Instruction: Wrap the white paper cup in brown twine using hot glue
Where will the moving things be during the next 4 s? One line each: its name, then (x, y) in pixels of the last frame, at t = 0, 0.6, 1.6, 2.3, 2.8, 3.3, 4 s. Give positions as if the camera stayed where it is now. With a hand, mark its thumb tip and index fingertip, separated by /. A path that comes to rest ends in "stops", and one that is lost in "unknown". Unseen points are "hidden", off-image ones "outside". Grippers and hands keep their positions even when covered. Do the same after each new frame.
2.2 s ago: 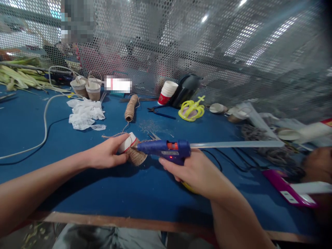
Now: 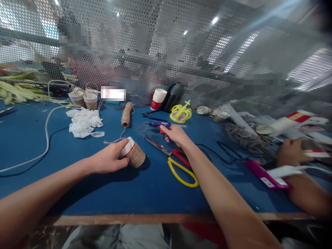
twine-wrapped white paper cup: (134, 153) (135, 154) (138, 159) (139, 160) (139, 159) (139, 159) hidden
strand of brown twine: (116, 140) (120, 139) (145, 140) (143, 141) (141, 141) stops
left hand: (129, 158)/(130, 154) (128, 160)/(131, 157) (133, 164)/(136, 162) (133, 164)/(135, 162) stops
right hand: (159, 126)/(164, 134) (124, 138)/(126, 140) (144, 136)/(147, 138) (143, 137)/(144, 140) (139, 140)/(142, 143) (140, 139)/(142, 145) (138, 143)/(138, 144)

